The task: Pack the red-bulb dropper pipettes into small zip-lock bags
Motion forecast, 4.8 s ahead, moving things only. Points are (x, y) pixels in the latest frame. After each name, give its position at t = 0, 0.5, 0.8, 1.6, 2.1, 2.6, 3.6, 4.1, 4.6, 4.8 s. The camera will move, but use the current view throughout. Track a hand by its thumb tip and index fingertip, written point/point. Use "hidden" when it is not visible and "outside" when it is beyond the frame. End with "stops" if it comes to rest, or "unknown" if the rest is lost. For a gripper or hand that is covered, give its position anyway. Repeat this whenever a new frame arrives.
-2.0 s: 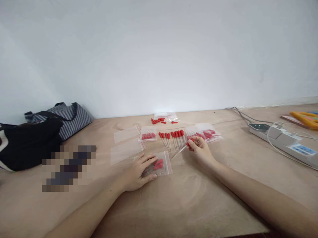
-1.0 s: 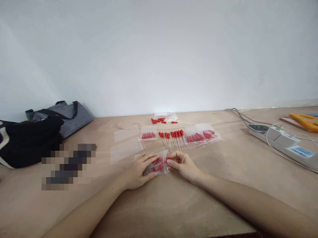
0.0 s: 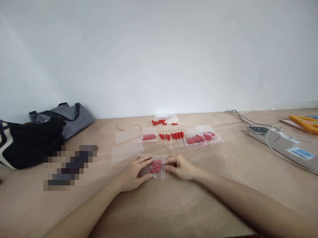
red-bulb dropper pipette: (170, 143) (172, 140) (173, 139) (180, 157) (165, 164) (158, 168) hidden hidden hidden hidden
red-bulb dropper pipette: (168, 141) (168, 141) (168, 141) (168, 141) (168, 141) (168, 141) (170, 136) (179, 152) (175, 154) (172, 156)
right hand: (165, 167)/(161, 171) (168, 135)/(169, 135) (169, 134)/(171, 134) (185, 148)/(187, 150) (174, 164)/(170, 162) (166, 175)/(167, 171) (168, 132)/(169, 131) (184, 140)/(186, 141) (182, 145)/(186, 147) (180, 147)/(183, 150)

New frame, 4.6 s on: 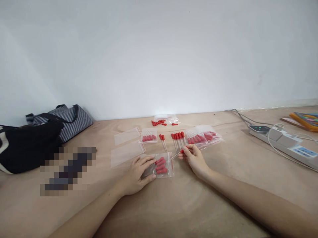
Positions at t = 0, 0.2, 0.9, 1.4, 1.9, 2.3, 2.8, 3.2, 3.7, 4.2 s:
small clear zip-lock bag: (156, 166) (156, 165) (155, 166) (155, 164) (153, 166) (155, 166) (154, 156) (154, 152) stops
red-bulb dropper pipette: (176, 155) (172, 157) (159, 163) hidden hidden hidden hidden hidden hidden hidden
left hand: (155, 175)/(158, 161) (154, 175)/(157, 160) (154, 176)/(157, 160) (151, 169)/(156, 158) (152, 173)/(156, 159) (148, 169)/(157, 162) (151, 168)/(157, 157) (148, 160)/(155, 155) (148, 165)/(151, 165) (153, 162)/(156, 162)
right hand: (182, 146)/(186, 148) (180, 148)/(183, 151) (164, 160)/(167, 162) (163, 162)/(165, 163) (165, 165)/(164, 165) (171, 153)/(164, 150) (168, 153)/(165, 154) (167, 166)/(162, 160) (168, 158)/(165, 160) (166, 155)/(166, 158)

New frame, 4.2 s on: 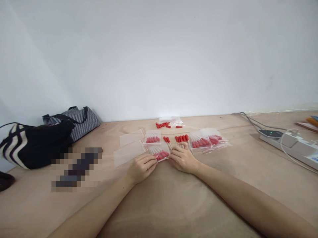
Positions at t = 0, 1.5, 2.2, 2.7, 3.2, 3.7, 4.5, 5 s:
small clear zip-lock bag: (158, 153) (158, 152) (159, 151) (158, 153) (158, 153) (159, 152) (148, 144) (155, 138)
left hand: (157, 163)/(160, 163) (159, 161)/(162, 162) (150, 160)/(153, 161) (151, 160)/(154, 162) (151, 162)/(154, 163) (152, 163)/(155, 161) (141, 149)/(141, 151) (151, 142)/(153, 143)
right hand: (170, 157)/(170, 160) (168, 158)/(167, 160) (167, 157)/(167, 159) (156, 159)/(156, 161) (167, 156)/(168, 159) (172, 156)/(171, 158) (175, 163)/(177, 165) (177, 163)/(179, 164)

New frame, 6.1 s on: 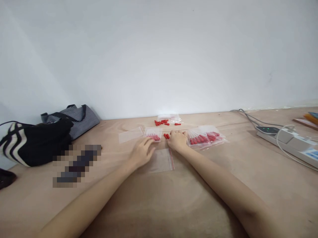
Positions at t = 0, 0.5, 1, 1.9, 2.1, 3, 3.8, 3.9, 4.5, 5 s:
small clear zip-lock bag: (152, 135) (146, 143) stops
small clear zip-lock bag: (157, 161) (157, 161) (160, 166) (156, 169) (156, 169) (157, 168) (163, 166) (166, 165) (167, 167) (167, 167)
red-bulb dropper pipette: (170, 140) (171, 140) (186, 147) (185, 151) (183, 152) (190, 153) (177, 166) (178, 166) (173, 169) (169, 169)
left hand: (153, 149)/(155, 143) (140, 151)/(142, 151) (165, 176)/(167, 162) (173, 182)/(168, 154) (173, 182)/(168, 154) (173, 180)/(168, 154) (181, 177)/(176, 152) (181, 174)/(178, 152) (162, 179)/(163, 160) (161, 179)/(163, 160)
right hand: (169, 139)/(171, 137) (170, 139)/(172, 140) (185, 144)/(188, 131) (188, 146)/(189, 141) (187, 146)/(188, 142) (196, 148)/(196, 147) (183, 166)/(184, 164) (185, 165)/(185, 163) (184, 165)/(186, 161) (180, 144)/(178, 143)

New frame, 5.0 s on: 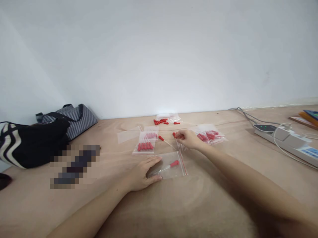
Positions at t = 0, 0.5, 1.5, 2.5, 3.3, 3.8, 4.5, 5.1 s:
red-bulb dropper pipette: (165, 141) (169, 135) (178, 161) (170, 168) (165, 164) hidden hidden hidden
red-bulb dropper pipette: (186, 138) (186, 138) (186, 138) (186, 138) (186, 138) (185, 137) (190, 150) (176, 163)
right hand: (180, 143)/(178, 142) (168, 134)/(165, 127) (184, 154)/(183, 153) (180, 169)/(177, 169) (174, 161)/(174, 159) (182, 131)/(183, 133) (196, 133)/(197, 140) (185, 154)/(186, 152)

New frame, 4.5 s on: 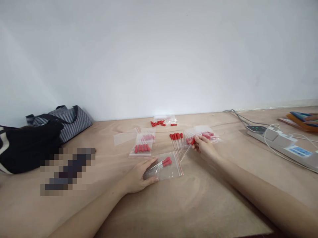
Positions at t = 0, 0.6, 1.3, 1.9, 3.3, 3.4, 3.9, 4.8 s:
red-bulb dropper pipette: (187, 151) (173, 165) (164, 170) hidden hidden hidden hidden hidden
red-bulb dropper pipette: (182, 141) (182, 141) (182, 141) (182, 140) (169, 164) (167, 166) (163, 171) hidden
right hand: (193, 135)/(194, 141) (182, 156)/(183, 154) (170, 167)/(175, 163) (179, 136)/(180, 136) (176, 162)/(179, 160) (175, 168)/(177, 165) (170, 162)/(174, 163) (176, 136)/(177, 136)

